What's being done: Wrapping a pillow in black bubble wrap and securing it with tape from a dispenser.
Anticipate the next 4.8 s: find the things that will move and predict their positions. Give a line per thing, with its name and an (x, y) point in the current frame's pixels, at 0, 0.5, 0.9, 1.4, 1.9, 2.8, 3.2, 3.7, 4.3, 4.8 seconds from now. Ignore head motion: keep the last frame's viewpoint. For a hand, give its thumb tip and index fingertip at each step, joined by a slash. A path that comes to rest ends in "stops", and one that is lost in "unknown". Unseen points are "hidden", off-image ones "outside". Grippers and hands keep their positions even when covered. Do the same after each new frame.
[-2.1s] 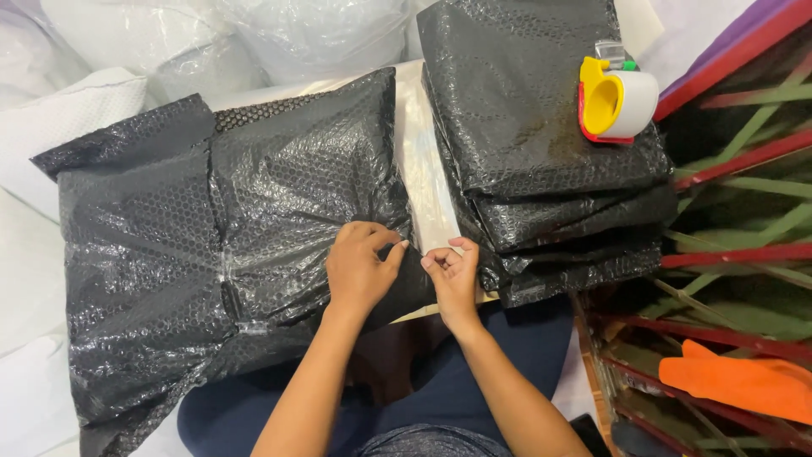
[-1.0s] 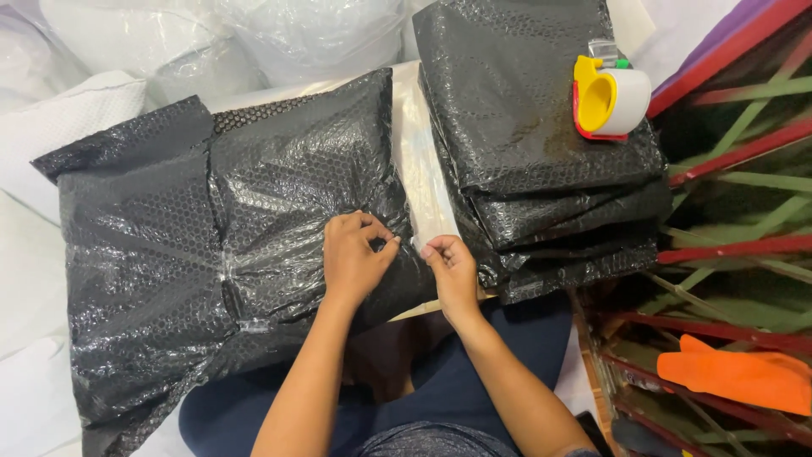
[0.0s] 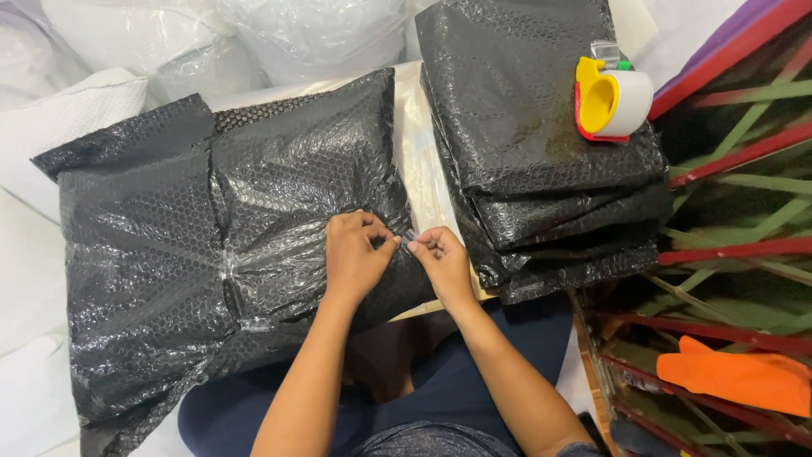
pillow wrapped in black bubble wrap: (235, 248) (235, 248) (236, 250) (235, 253) (233, 256) (225, 262) (246, 247) (237, 260) (272, 232) (271, 218)
left hand: (398, 239)/(391, 245) (399, 233)/(390, 242) (402, 240)/(389, 244) (400, 239)/(390, 242) (399, 238)/(389, 244) (382, 232)/(380, 234) (402, 232)/(391, 206) (119, 410)/(119, 375) (167, 455)/(160, 418) (151, 407)/(161, 387)
right hand: (410, 244)/(418, 241) (407, 247)/(417, 244) (408, 246)/(418, 242) (426, 247)/(433, 239) (415, 262)/(410, 247) (399, 262)/(405, 223) (389, 299)/(413, 227) (403, 275)/(416, 222) (424, 238)/(411, 191) (414, 237)/(401, 189)

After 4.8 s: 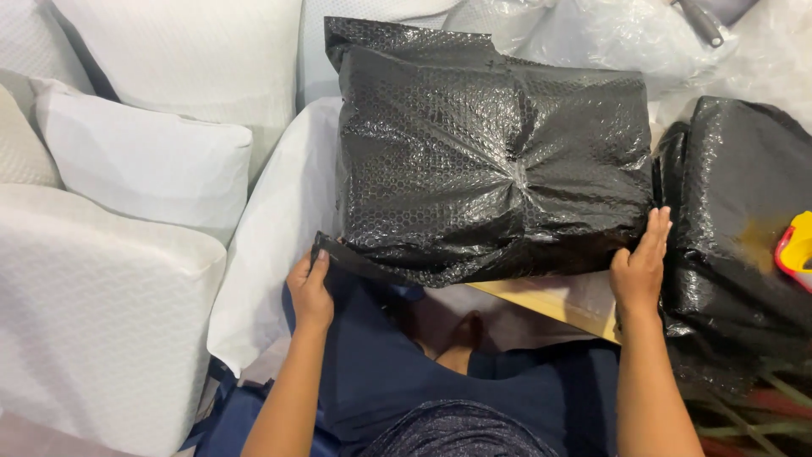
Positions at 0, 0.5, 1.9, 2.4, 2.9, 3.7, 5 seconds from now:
pillow wrapped in black bubble wrap: (500, 165) (496, 169) (498, 173) (561, 173) stops
yellow and red tape dispenser: (797, 249) (797, 249) (797, 249) (792, 214) (807, 207) (547, 322) (515, 354)
left hand: (323, 257)/(331, 244) (318, 241)/(328, 260) (283, 267)/(286, 268) unknown
right hand: (630, 255)/(655, 212) (461, 263)/(471, 254) (570, 259)/(593, 245) (771, 224)/outside (774, 235)/outside (617, 312)/(622, 279) (552, 313)/(555, 318)

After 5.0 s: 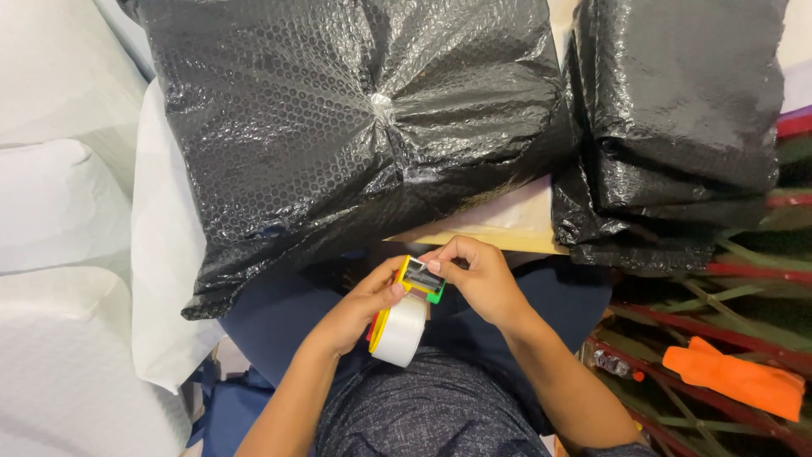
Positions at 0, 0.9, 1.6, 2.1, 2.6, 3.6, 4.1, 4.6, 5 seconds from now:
yellow and red tape dispenser: (403, 315) (392, 309) (390, 314) (386, 313) (385, 312) (378, 261) (492, 255) (720, 82) (730, 86)
piece of clear tape: hidden hidden hidden hidden (408, 263) (445, 281) hidden hidden hidden
left hand: (404, 285)/(413, 257) (413, 288)/(421, 271) (403, 295)/(410, 281) (401, 289)/(404, 278) (397, 293)/(402, 280) (346, 239)/(359, 219) (417, 230)/(457, 225) (267, 311)/(267, 283) (237, 327)/(231, 303)
right hand: (427, 265)/(432, 270) (424, 268)/(430, 273) (419, 276)/(422, 279) (417, 269)/(418, 272) (412, 272)/(412, 270) (454, 279)/(451, 277) (560, 266)/(561, 260) (793, 101)/(790, 100) outside/(811, 99)

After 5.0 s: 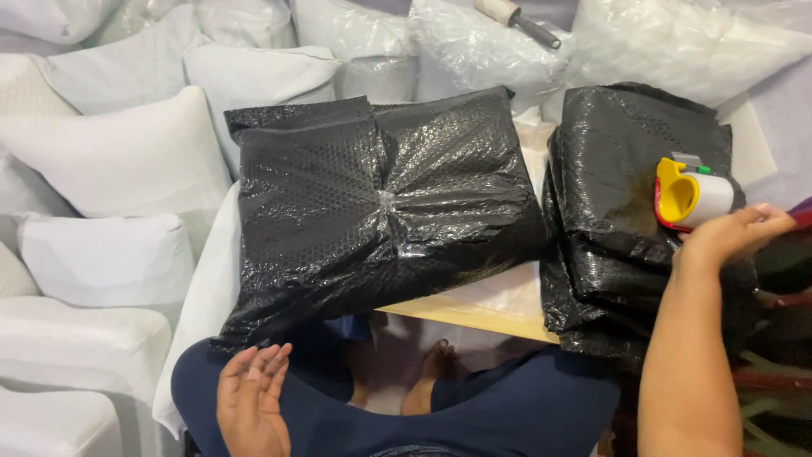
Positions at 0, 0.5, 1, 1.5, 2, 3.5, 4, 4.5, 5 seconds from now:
pillow wrapped in black bubble wrap: (381, 206) (381, 206) (381, 206) (381, 206) (381, 206) (311, 210) (318, 205) (325, 200) (319, 204)
yellow and red tape dispenser: (691, 194) (684, 172) stops
piece of clear tape: hidden (417, 341) (377, 334) (348, 377) (366, 352) (311, 255) (324, 267) (335, 252) (352, 257)
left hand: (254, 373)/(253, 351) (386, 345)/(376, 301) (365, 322)/(372, 323) (356, 367)/(340, 290) (360, 358)/(374, 343) (227, 308)/(223, 308) (224, 306)/(219, 308) (229, 309)/(230, 307) (221, 299)/(230, 291)
right hand: (765, 209)/(763, 206) (421, 325)/(424, 332) (386, 396)/(390, 341) (370, 358)/(358, 367) (375, 357)/(372, 355) (307, 279)/(309, 254) (318, 285)/(321, 265) (335, 276)/(336, 247) (357, 272)/(354, 253)

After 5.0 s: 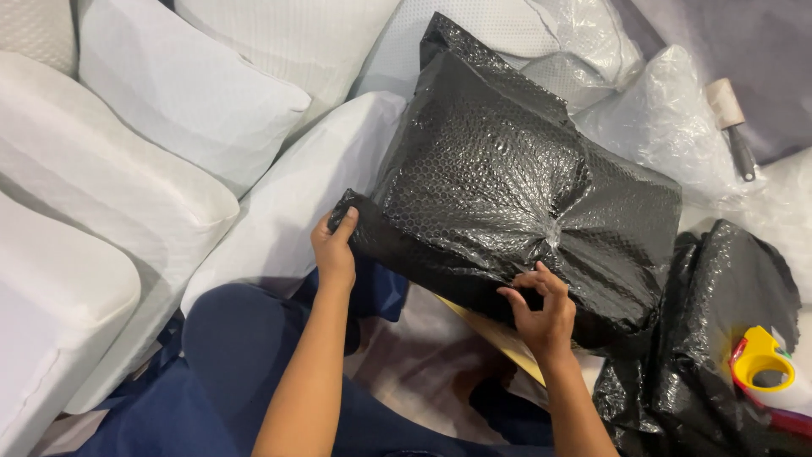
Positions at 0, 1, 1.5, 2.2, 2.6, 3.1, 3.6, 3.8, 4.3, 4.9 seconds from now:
pillow wrapped in black bubble wrap: (527, 206) (493, 199) (471, 187) (465, 184) (472, 185) (476, 183) (483, 186) (486, 187) (495, 189) (499, 188)
piece of clear tape: (523, 273) (358, 154) (351, 159) (354, 140) (362, 156) (356, 157) (360, 189) (367, 191) (372, 193) (362, 184)
left hand: (351, 214)/(357, 209) (369, 206)/(362, 213) (324, 205)/(317, 202) (359, 215)/(362, 190) (368, 217)/(368, 190) (372, 218)/(377, 191) stops
right hand: (507, 284)/(540, 276) (358, 193)/(360, 150) (364, 192)/(359, 159) (364, 155)/(363, 140) (369, 168)/(368, 165) (371, 153)/(371, 154) (369, 184)/(374, 183) (376, 184)/(381, 185) (383, 183)/(390, 171) (366, 192)/(377, 185)

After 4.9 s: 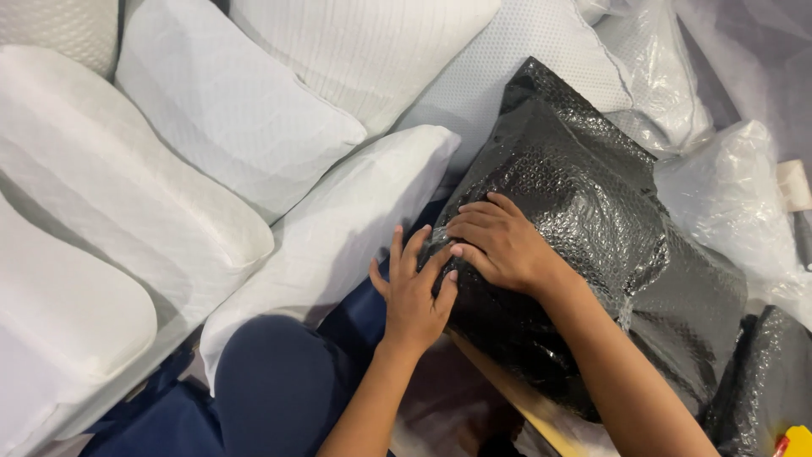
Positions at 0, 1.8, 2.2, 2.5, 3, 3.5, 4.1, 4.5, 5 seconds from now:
pillow wrapped in black bubble wrap: (596, 267) (530, 273) (519, 257) (593, 292) (643, 331) (665, 350) stops
yellow and red tape dispenser: (797, 443) (797, 443) outside outside outside outside outside outside outside
left hand: (453, 271)/(454, 247) (424, 292)/(436, 275) (417, 290)/(419, 267) (516, 331)/(502, 291) (562, 373)/(574, 365) outside/(584, 400) outside/(561, 447) outside/(539, 439) outside/(534, 448)
right hand: (451, 248)/(455, 235) outside outside outside outside outside outside outside outside

